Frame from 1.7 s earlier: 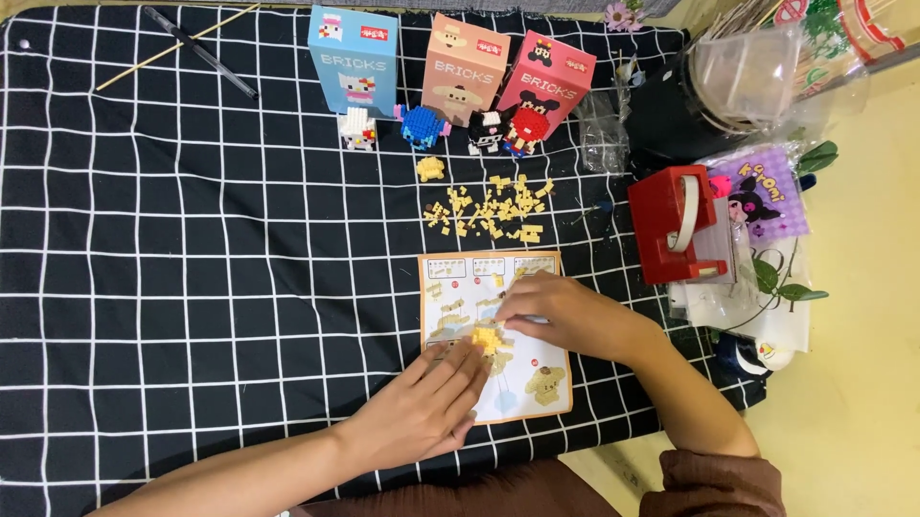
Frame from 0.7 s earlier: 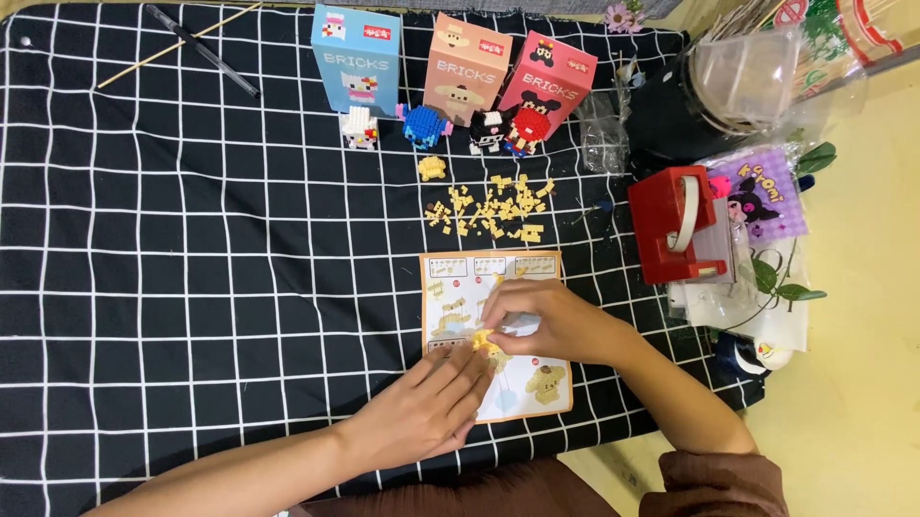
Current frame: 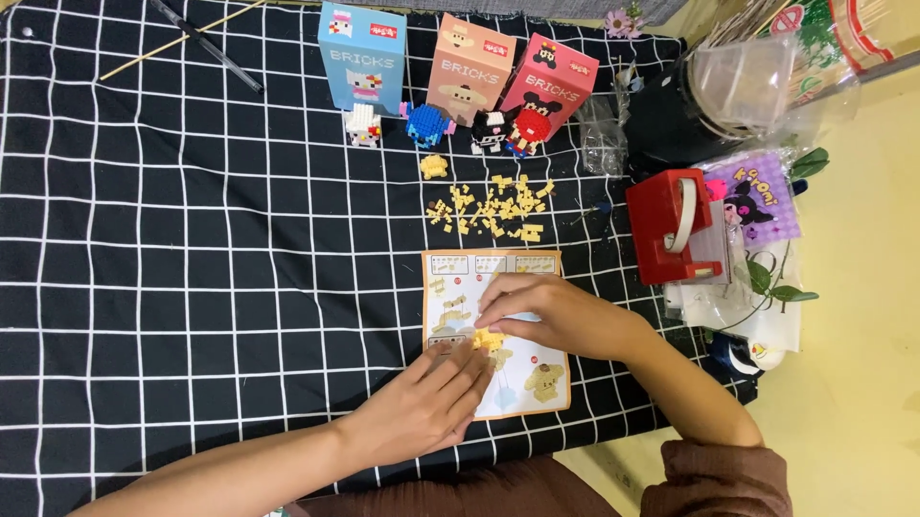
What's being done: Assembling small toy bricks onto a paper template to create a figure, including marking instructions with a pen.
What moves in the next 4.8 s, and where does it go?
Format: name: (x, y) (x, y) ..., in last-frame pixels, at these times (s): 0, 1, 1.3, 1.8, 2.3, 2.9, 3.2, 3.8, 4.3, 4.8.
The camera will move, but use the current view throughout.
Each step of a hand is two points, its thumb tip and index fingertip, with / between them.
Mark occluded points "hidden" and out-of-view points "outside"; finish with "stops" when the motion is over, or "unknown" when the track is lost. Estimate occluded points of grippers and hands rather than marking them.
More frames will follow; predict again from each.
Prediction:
partly built yellow brick figure: (487, 340) (491, 345) (490, 345) (489, 344) (494, 343) (495, 343) (494, 341) (489, 357) (472, 377) (461, 363)
left hand: (477, 415)/(494, 364) (476, 419)/(492, 367) (477, 420)/(493, 367) (477, 419)/(493, 367) (479, 418)/(498, 366) (478, 416)/(500, 364) (478, 417)/(498, 363) (478, 422)/(497, 380) (483, 402)/(486, 367) (471, 379)/(477, 355)
right hand: (494, 336)/(476, 330) (485, 333)/(500, 336) (485, 333)/(496, 338) (485, 337)/(496, 342) (489, 324)/(485, 337) (492, 326)/(492, 336) (489, 321)/(480, 330) (496, 364)/(488, 360) (487, 396)/(487, 380) (474, 381)/(478, 365)

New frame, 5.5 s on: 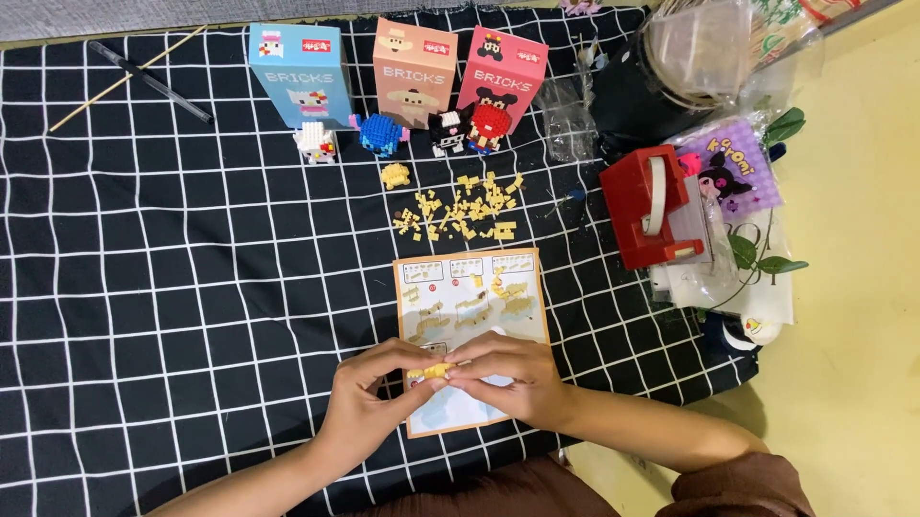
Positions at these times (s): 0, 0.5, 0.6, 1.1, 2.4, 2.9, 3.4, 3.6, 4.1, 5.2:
partly built yellow brick figure: (434, 372) (442, 377) (444, 377) (442, 387) (435, 394) (428, 396) (422, 390) stops
left hand: (442, 385)/(443, 364) (445, 403)/(447, 359) (443, 407)/(444, 362) (445, 417)/(448, 368) (438, 423)/(442, 378) (434, 417)/(430, 381) (428, 412)/(425, 374) (423, 409)/(420, 370) (418, 407)/(419, 374) (428, 407)/(417, 370)
right hand: (452, 385)/(450, 375) (455, 390)/(452, 362) (458, 391)/(456, 360) (456, 396)/(453, 368) (491, 402)/(471, 353) (494, 408)/(465, 347) (489, 403)/(459, 343) (486, 397)/(455, 338) (503, 289)/(475, 259) (501, 302)/(477, 280)

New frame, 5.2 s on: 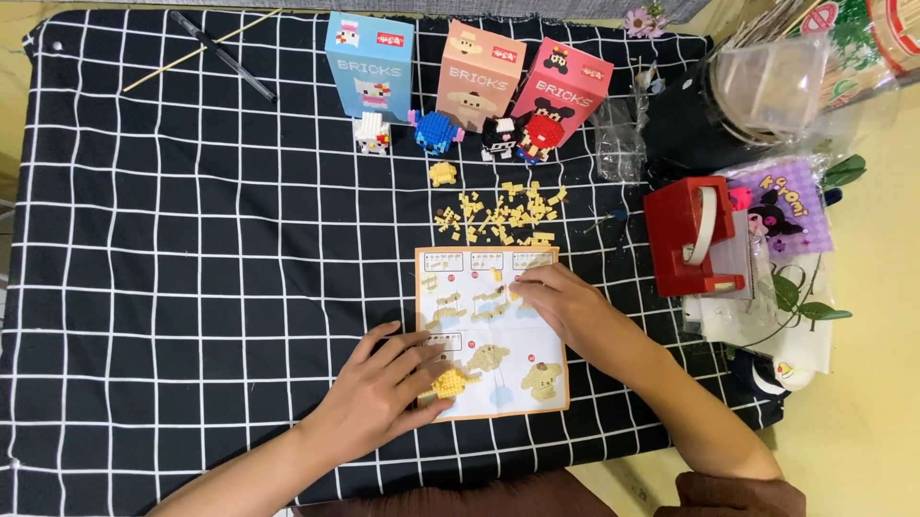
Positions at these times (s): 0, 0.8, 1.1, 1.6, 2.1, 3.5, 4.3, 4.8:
right hand: (533, 311)/(512, 287) (546, 298)/(526, 269) (538, 299)/(518, 278) (533, 301)/(516, 281) (531, 300)/(515, 283) (515, 306)/(501, 285) stops

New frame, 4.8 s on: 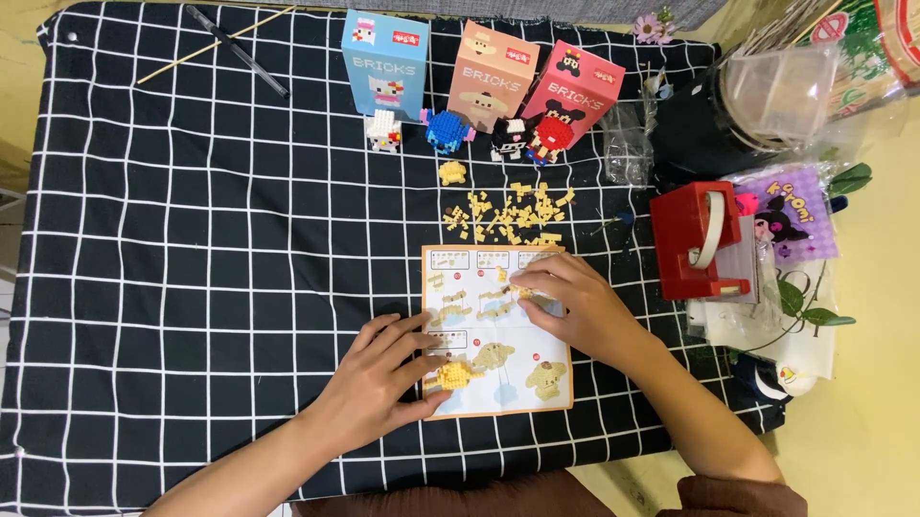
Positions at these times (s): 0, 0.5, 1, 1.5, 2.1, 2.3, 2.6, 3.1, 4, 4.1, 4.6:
left hand: (450, 395)/(445, 361) (449, 396)/(446, 362) (449, 397)/(445, 360) (448, 394)/(442, 360) (447, 394)/(443, 358) (448, 394)/(442, 358) (449, 390)/(442, 356) (446, 387)/(442, 353) (437, 381)/(427, 371) stops
right hand: (524, 306)/(511, 284) (526, 304)/(517, 286) (523, 309)/(517, 295) (521, 308)/(516, 289) (513, 307)/(502, 283) (514, 307)/(502, 284) (532, 288)/(517, 272) (538, 285)/(526, 270) (512, 371)/(515, 369) (512, 370)/(515, 368) (528, 366)/(508, 353)

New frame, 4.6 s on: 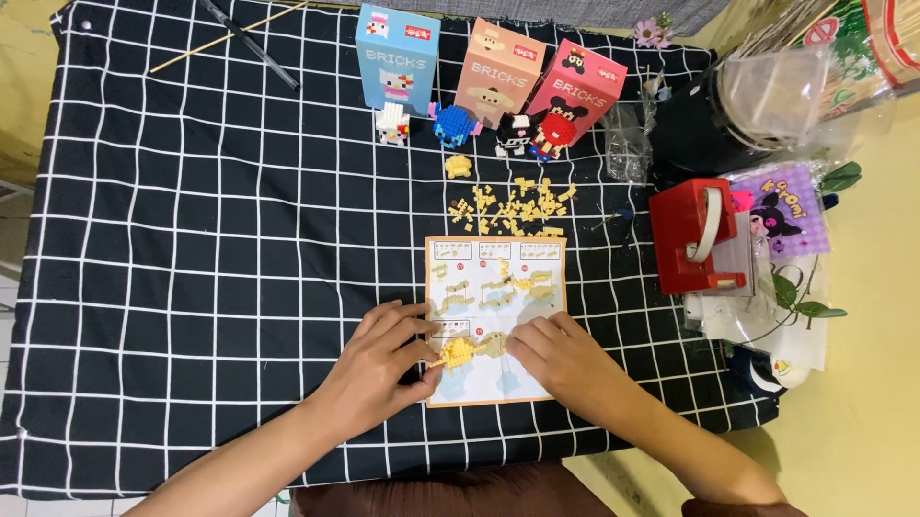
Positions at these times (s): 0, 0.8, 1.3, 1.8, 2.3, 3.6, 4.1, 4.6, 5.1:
right hand: (530, 357)/(510, 343) (519, 347)/(517, 350) (489, 351)/(494, 350) (467, 355)/(479, 363) (459, 352)/(475, 364) (459, 344)/(476, 351) (466, 340)/(483, 342) (471, 342)/(472, 331) (475, 345)/(476, 322)

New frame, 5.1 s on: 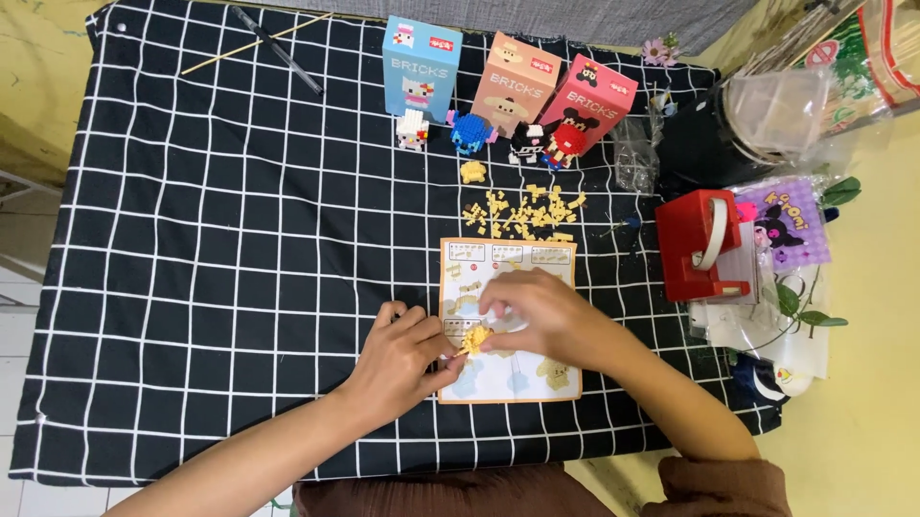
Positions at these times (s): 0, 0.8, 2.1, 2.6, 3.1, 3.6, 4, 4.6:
left hand: (455, 351)/(447, 356) (463, 354)/(449, 350) (469, 355)/(450, 350) (476, 362)/(454, 342) (475, 361)/(453, 341) (472, 360)/(454, 337) (472, 360)/(455, 332) (461, 357)/(451, 339)
right hand: (489, 342)/(490, 319) (535, 311)/(528, 301) (492, 343)/(487, 344) (487, 349)/(484, 350) (485, 352)/(483, 352) (502, 355)/(484, 344) (560, 293)/(557, 283) (519, 310)/(520, 300)

